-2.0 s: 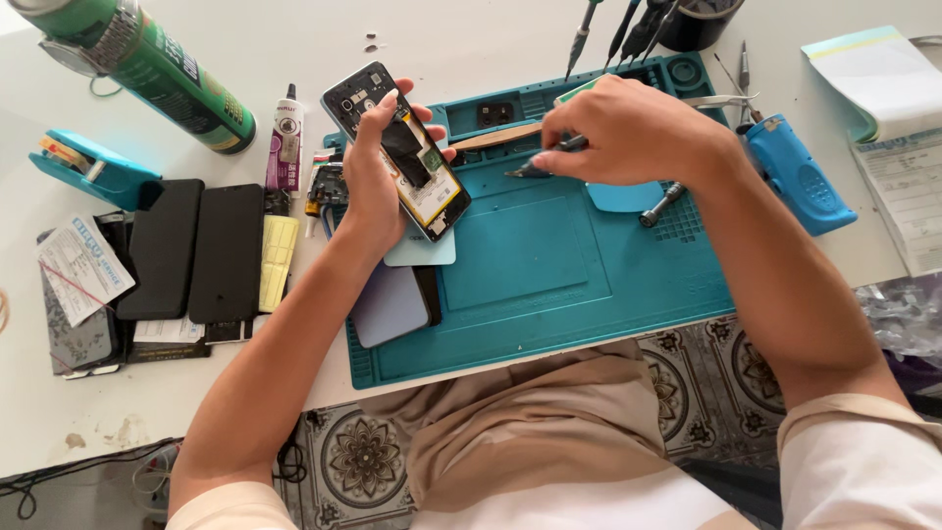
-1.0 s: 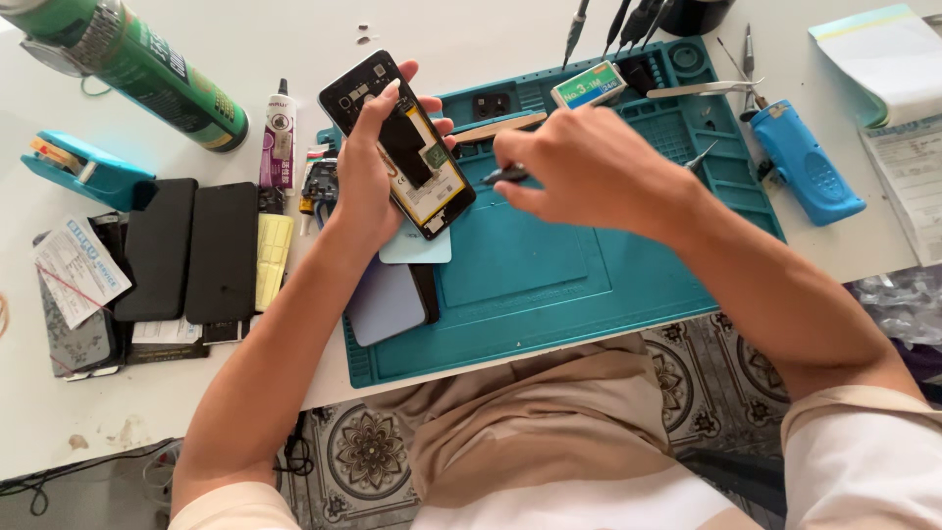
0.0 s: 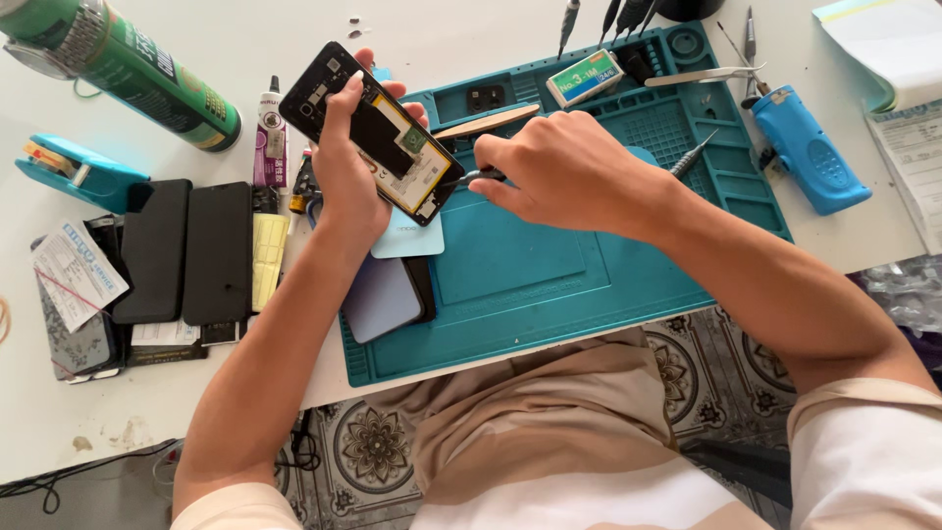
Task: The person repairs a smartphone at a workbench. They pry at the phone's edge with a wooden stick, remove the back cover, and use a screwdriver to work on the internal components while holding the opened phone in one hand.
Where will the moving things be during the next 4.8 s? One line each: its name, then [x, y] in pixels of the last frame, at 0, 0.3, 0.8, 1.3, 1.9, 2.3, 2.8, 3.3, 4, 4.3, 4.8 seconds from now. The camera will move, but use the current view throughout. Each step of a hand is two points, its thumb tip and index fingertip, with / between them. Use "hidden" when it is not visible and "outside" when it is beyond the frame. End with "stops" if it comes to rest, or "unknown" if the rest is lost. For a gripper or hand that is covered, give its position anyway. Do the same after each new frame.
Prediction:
left hand: [351, 85]/[365, 50] [353, 86]/[368, 52] [353, 94]/[376, 61] [391, 113]/[370, 66] [390, 109]/[371, 65] stops
right hand: [480, 192]/[500, 167] [475, 197]/[493, 170] [460, 181]/[502, 180] [495, 200]/[489, 133] [506, 192]/[485, 132] [499, 178]/[498, 151] [486, 181]/[489, 159] [480, 174]/[511, 174] [503, 191]/[489, 132] [501, 197]/[486, 120] [478, 183]/[482, 142]

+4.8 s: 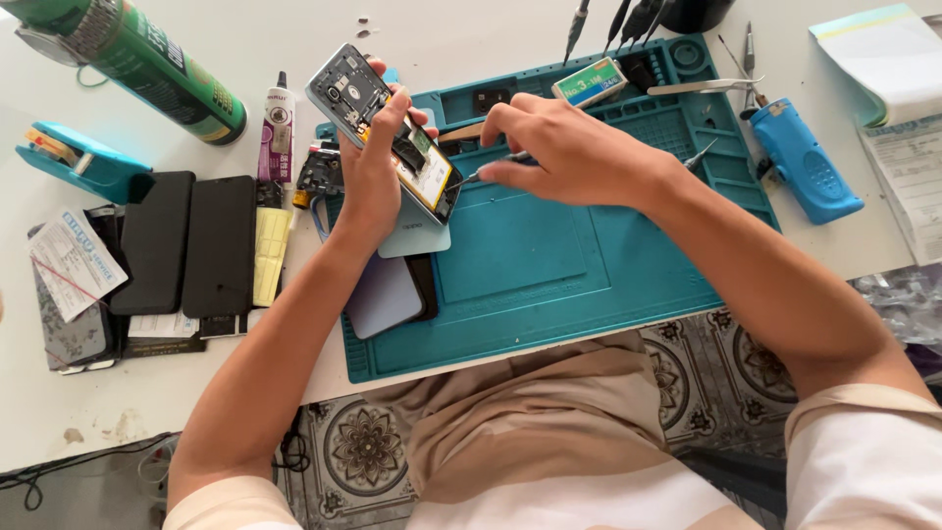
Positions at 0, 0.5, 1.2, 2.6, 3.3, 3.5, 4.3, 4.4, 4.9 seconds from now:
gray precision screwdriver: [508, 162] [513, 154] [509, 163] [503, 157] [504, 158] [506, 158] [506, 158] [505, 151] [468, 171]
right hand: [485, 183]/[490, 143] [500, 167]/[501, 157] [492, 177]/[487, 166] [477, 180]/[484, 168] [487, 180]/[484, 131] [502, 184]/[499, 157] [494, 178]/[503, 162] [489, 170]/[490, 149] [454, 188]/[460, 181]

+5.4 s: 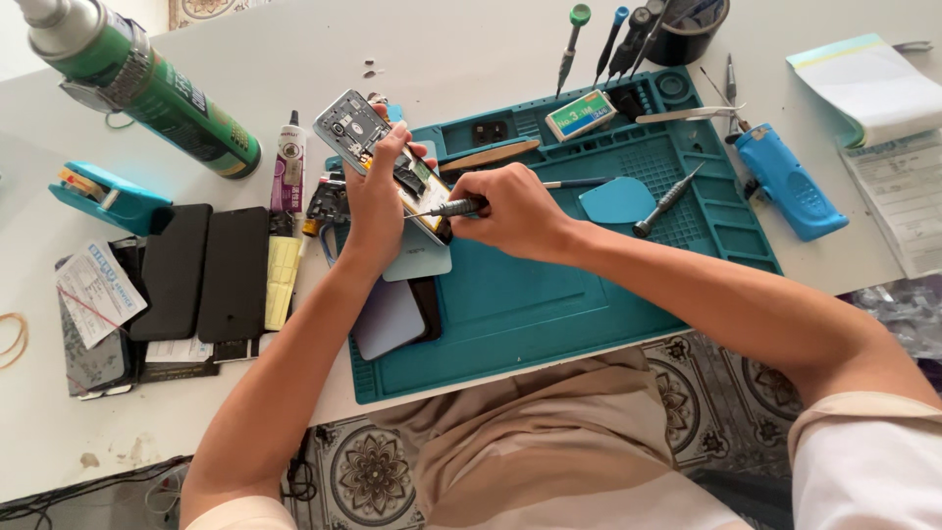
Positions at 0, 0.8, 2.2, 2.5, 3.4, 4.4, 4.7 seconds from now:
gray precision screwdriver: [461, 208] [462, 207] [495, 202] [491, 210] [489, 218] [502, 202] [502, 202]
left hand: [396, 130]/[385, 106] [396, 130]/[384, 106] [369, 113]/[398, 86] [373, 112]/[398, 86] [369, 119]/[391, 100] [379, 127]/[374, 109] [379, 127]/[375, 108]
right hand: [458, 222]/[460, 206] [464, 221]/[456, 208] [493, 223]/[491, 203] [481, 230]/[479, 210] [474, 237]/[484, 219] [477, 224]/[474, 166] [506, 217]/[482, 160]

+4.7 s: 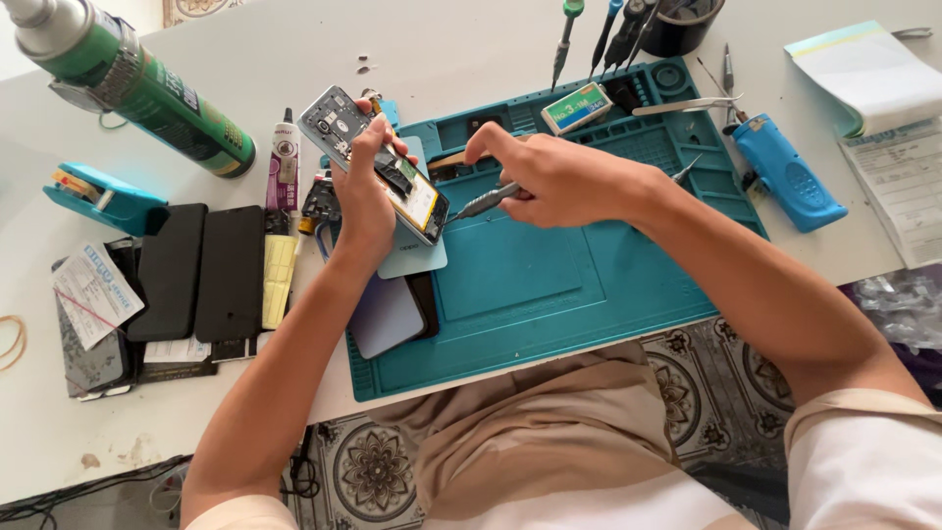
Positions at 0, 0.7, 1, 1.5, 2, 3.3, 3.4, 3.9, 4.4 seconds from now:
right hand: [502, 211]/[477, 155] [495, 215]/[479, 177] [491, 190]/[479, 187] [483, 198]/[471, 195] [484, 198]/[472, 196] [478, 197]/[473, 191] [475, 196]/[483, 190] [487, 226]/[489, 175] [498, 223]/[480, 176]

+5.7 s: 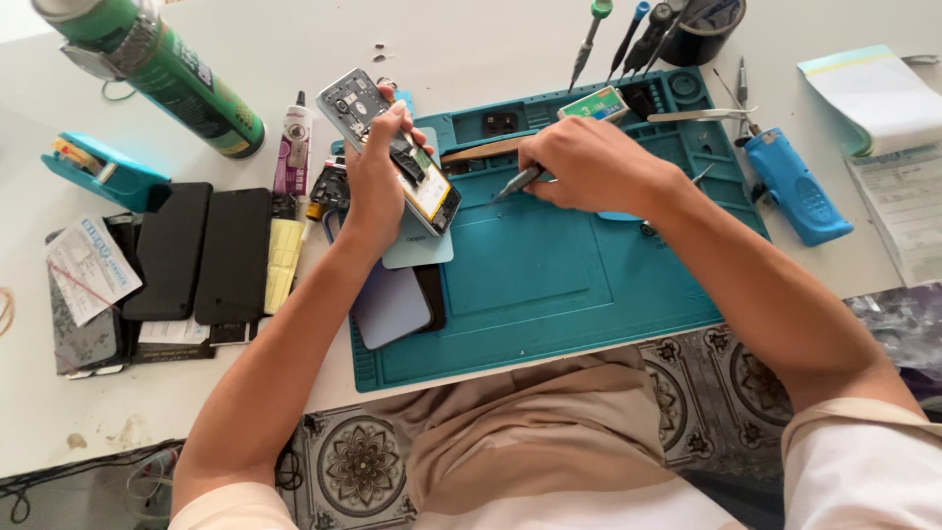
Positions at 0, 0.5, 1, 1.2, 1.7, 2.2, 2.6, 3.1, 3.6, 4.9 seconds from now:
opened smartphone with exposed internals: [390, 152] [391, 151] [391, 150] [391, 151] [391, 148] [389, 147] [388, 147] [389, 149] [410, 154] [389, 151]
gray precision screwdriver: [531, 174] hidden hidden hidden hidden [603, 164] stops
dark blue metal-tipped pry tool: hidden [561, 182] [547, 149] [557, 139] [519, 136] [480, 176] [478, 177] [480, 189] [470, 181] [467, 203]
left hand: [396, 107]/[392, 91] [395, 108]/[392, 90] [397, 106]/[392, 88] [395, 106]/[392, 88] [399, 107]/[395, 87] [400, 107]/[396, 82] [399, 106]/[394, 84] [397, 108]/[395, 86] [405, 130]/[418, 93] [350, 100]/[390, 91]
right hand: [535, 190]/[539, 173] [560, 179]/[559, 148] [550, 167]/[551, 145] [561, 150]/[559, 132] [520, 158]/[535, 119] [478, 187]/[486, 169] [475, 189]/[482, 171] [482, 196]/[470, 189] [476, 192]/[468, 179] [458, 223]/[462, 217]

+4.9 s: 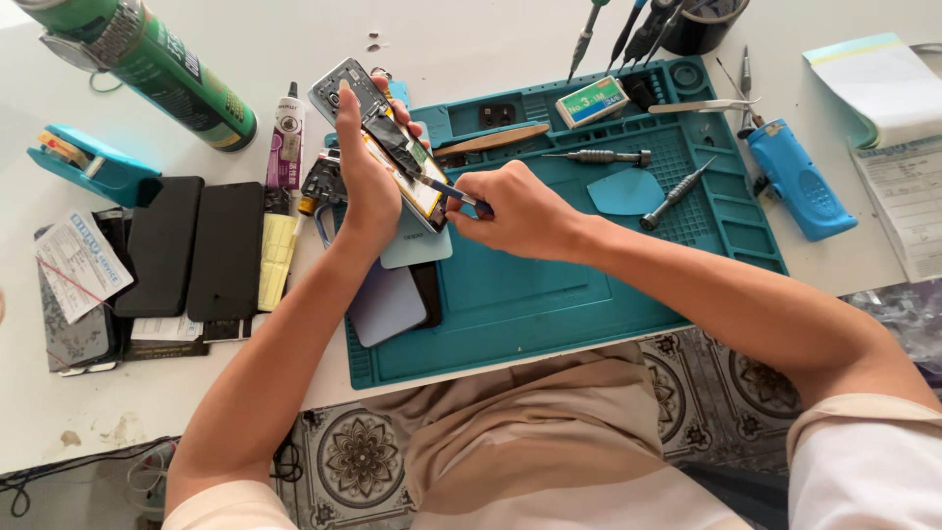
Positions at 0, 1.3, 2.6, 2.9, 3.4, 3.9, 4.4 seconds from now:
dark blue metal-tipped pry tool: [462, 197] [463, 194] [504, 186] [509, 180] [503, 167] [494, 226] [488, 241]
left hand: [342, 92]/[383, 83] [356, 97]/[384, 83] [356, 91]/[382, 84] [357, 92]/[381, 84] [379, 90]/[408, 63] [390, 93]/[410, 65] [388, 94]/[408, 69]
right hand: [453, 218]/[457, 212] [453, 225]/[458, 216] [519, 200]/[544, 194] [517, 190]/[511, 203] [467, 191]/[476, 189] [470, 234]/[449, 230] [460, 248]/[455, 237]

